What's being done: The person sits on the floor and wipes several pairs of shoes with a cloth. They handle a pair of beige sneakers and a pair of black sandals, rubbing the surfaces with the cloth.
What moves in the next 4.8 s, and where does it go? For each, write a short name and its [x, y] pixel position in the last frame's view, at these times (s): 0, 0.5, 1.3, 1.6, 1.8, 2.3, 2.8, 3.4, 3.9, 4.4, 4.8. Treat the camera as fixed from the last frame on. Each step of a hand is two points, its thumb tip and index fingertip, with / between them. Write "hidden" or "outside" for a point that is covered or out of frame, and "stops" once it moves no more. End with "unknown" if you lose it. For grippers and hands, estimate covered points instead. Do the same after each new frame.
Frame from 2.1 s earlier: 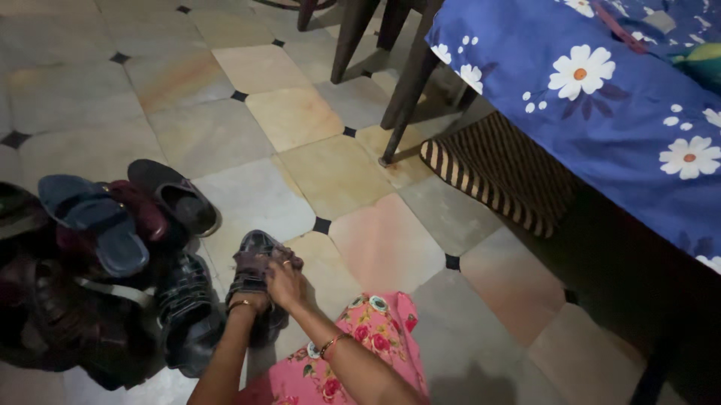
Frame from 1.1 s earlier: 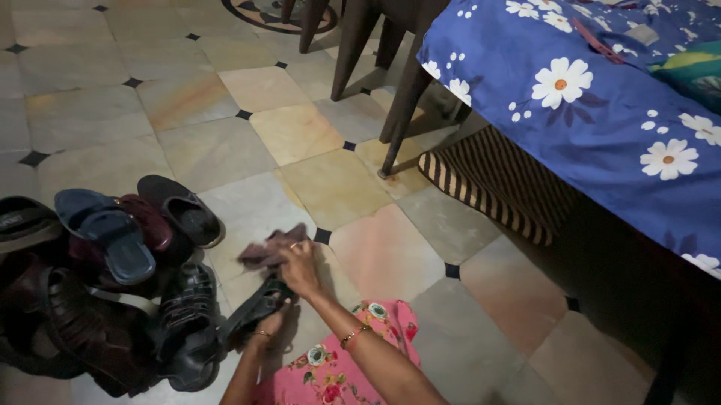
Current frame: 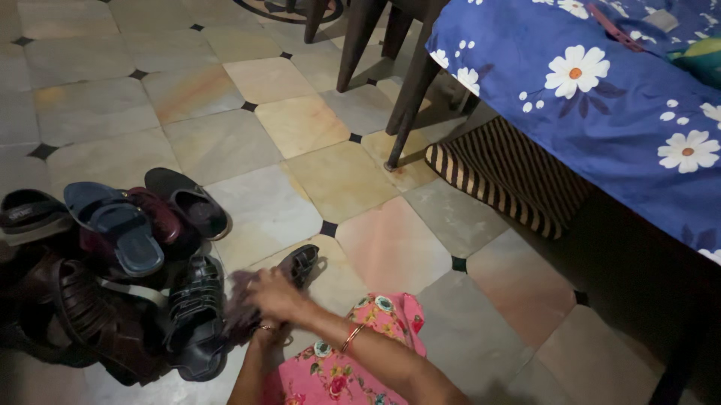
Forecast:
black strapped sandal: [276, 289] [260, 305] [277, 291] [256, 306] [259, 302] [273, 292] [258, 302] [259, 299] [259, 288] [266, 294] [266, 304]
purple-brown cloth: [244, 299] [276, 256] [239, 304] [272, 259] [279, 248] [238, 296] [258, 271] [276, 245] [244, 284] [252, 274] [247, 261]
left hand: [292, 302]/[266, 285] [288, 292]/[277, 298] [277, 301]/[265, 296] [284, 290]/[278, 291] [283, 289]/[273, 291] [272, 298]/[272, 289] [286, 294]/[278, 288] [283, 288]/[280, 298] [277, 283]/[280, 287] [261, 280]/[273, 280] [252, 283]/[267, 281]
right hand: [267, 311]/[249, 305] [287, 272]/[265, 264] [249, 328]/[233, 324] [290, 276]/[270, 271] [287, 264]/[270, 254] [242, 318]/[229, 313] [274, 303]/[256, 288] [274, 269]/[259, 259] [260, 300]/[240, 291] [261, 284]/[257, 272] [255, 265]/[247, 255]

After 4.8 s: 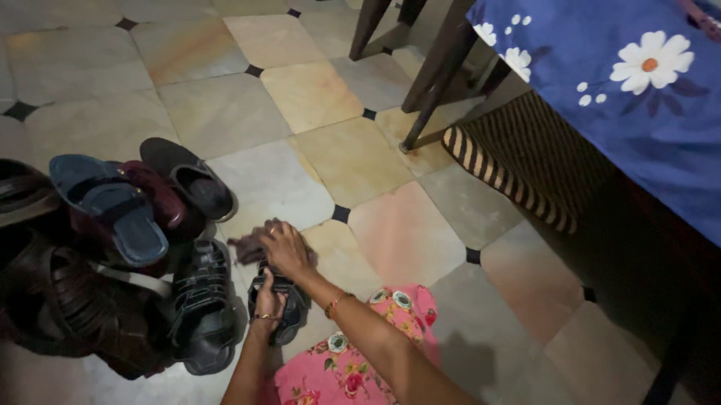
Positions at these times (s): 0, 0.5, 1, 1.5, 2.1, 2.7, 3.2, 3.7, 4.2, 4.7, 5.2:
black strapped sandal: [279, 288] [283, 280] [283, 278] [284, 276] [279, 283] [283, 271] [280, 268] [283, 263] [284, 267] [291, 279] [289, 279]
purple-brown cloth: [261, 243] [277, 225] [269, 253] [270, 247] [268, 222] [282, 247] [275, 235] [285, 210] [312, 233] [312, 250] [291, 285]
left hand: [266, 266]/[281, 264] [271, 262]/[284, 260] [267, 259]/[286, 255] [263, 259]/[285, 253] [257, 271]/[280, 262] [258, 260]/[276, 251] [262, 259]/[282, 250] [281, 256]/[288, 257] [307, 264]/[294, 256] [299, 268]/[306, 275] [287, 273]/[301, 269]
right hand: [269, 248]/[261, 237] [273, 238]/[272, 232] [269, 267]/[268, 261] [267, 266]/[272, 254] [275, 234]/[270, 219] [292, 273]/[283, 249] [281, 249]/[269, 227] [291, 227]/[286, 211] [313, 247]/[315, 239] [316, 257]/[323, 231] [298, 314]/[288, 290]

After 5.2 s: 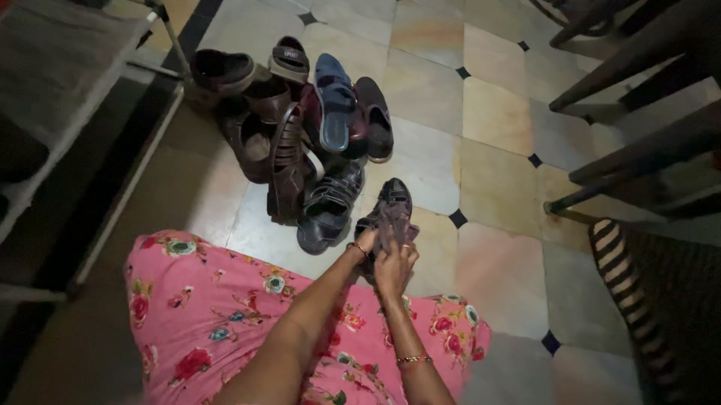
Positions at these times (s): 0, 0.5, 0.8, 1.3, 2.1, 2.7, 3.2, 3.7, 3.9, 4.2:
black strapped sandal: [385, 227] [386, 226] [384, 223] [385, 219] [383, 218] [391, 214] [392, 213] [373, 220] [373, 216] [378, 208]
purple-brown cloth: [394, 227] [402, 204] [397, 188] [390, 214] [392, 173] [389, 217] [397, 202] [387, 174] [389, 183] [383, 200]
left hand: [389, 221]/[397, 227] [395, 226]/[391, 228] [392, 218]/[393, 219] [383, 219]/[378, 222] [383, 218]/[384, 216] [388, 219]/[384, 219] [388, 219]/[386, 216] [375, 222]/[377, 219] [370, 211]/[376, 211] [363, 195]/[379, 193]
right hand: [385, 250]/[390, 228] [402, 216]/[409, 195] [401, 189]/[404, 170] [389, 243]/[388, 216] [394, 170]/[395, 158] [387, 245]/[388, 219] [401, 217]/[402, 195] [388, 183]/[400, 165] [384, 201]/[392, 174] [379, 226]/[384, 201]

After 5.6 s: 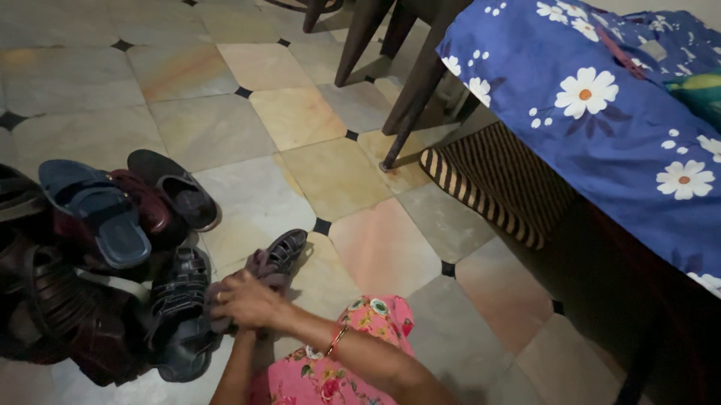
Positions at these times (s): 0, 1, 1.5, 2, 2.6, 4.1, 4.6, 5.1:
black strapped sandal: [268, 273] [263, 279] [256, 281] [254, 284] [264, 278] stops
purple-brown cloth: [237, 289] [228, 297] [229, 273] [244, 254] [205, 302] [243, 224] [254, 239] [250, 250]
left hand: [275, 271]/[263, 259] [266, 277]/[243, 278] [276, 277]/[259, 276] [274, 275]/[267, 283] [269, 273]/[256, 280] [251, 270]/[268, 263] [244, 267]/[266, 268] [248, 271]/[262, 267]
right hand: [237, 319]/[216, 315] [222, 316]/[205, 311] [257, 280]/[238, 274] [263, 268]/[247, 255] [223, 313]/[211, 310] [258, 224]/[252, 211] [271, 261]/[259, 249] [259, 272]/[252, 256]

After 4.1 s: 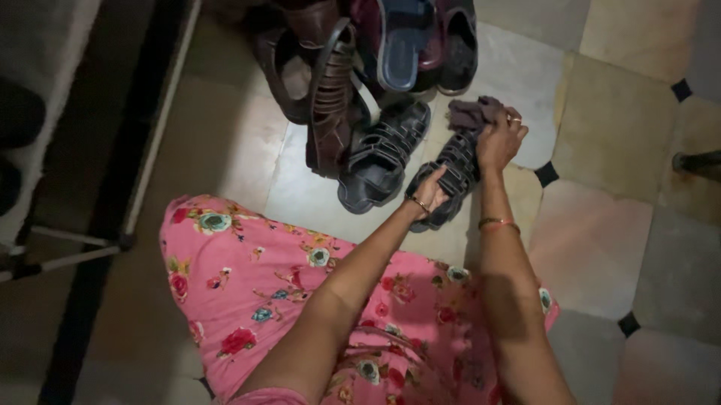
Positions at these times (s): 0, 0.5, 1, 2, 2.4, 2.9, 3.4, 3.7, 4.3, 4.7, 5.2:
purple-brown cloth: [475, 116] [476, 141] [467, 150] [463, 149] [460, 146] [456, 129] [454, 135] [449, 156] [455, 143] [455, 132] [447, 153]
right hand: [489, 127]/[496, 109] [472, 173]/[471, 153] [457, 177]/[464, 158] [462, 171]/[463, 155] [456, 170]/[463, 153] [464, 133]/[463, 115] [456, 148]/[461, 134] [448, 182]/[453, 172] [453, 165]/[453, 143] [466, 132]/[470, 115] [449, 182]/[449, 158]

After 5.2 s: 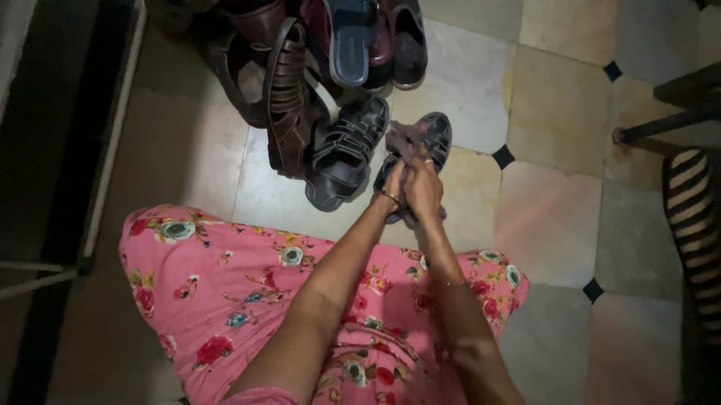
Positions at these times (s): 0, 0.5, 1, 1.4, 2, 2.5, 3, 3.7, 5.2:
black strapped sandal: [413, 165] [409, 168] [413, 164] [407, 169] [407, 165] [410, 169] [406, 178] [398, 175] [399, 176]
purple-brown cloth: [408, 144] [419, 127] [413, 130] [405, 170] [451, 191] [441, 167] [434, 159] [424, 170] [428, 152]
left hand: [402, 155]/[417, 154] [401, 155]/[416, 155] [404, 151]/[419, 158] [397, 152]/[417, 148] [429, 178]/[413, 182] [415, 170]/[421, 174] [401, 174]/[413, 172] [402, 178]/[410, 168] [405, 175]/[413, 164]
right hand: [413, 171]/[410, 148] [430, 135]/[430, 111] [423, 151]/[421, 127] [419, 194]/[411, 175] [481, 193]/[472, 182] [429, 186]/[445, 165] [445, 165]/[452, 145] [438, 173]/[437, 171] [441, 153]/[444, 153]

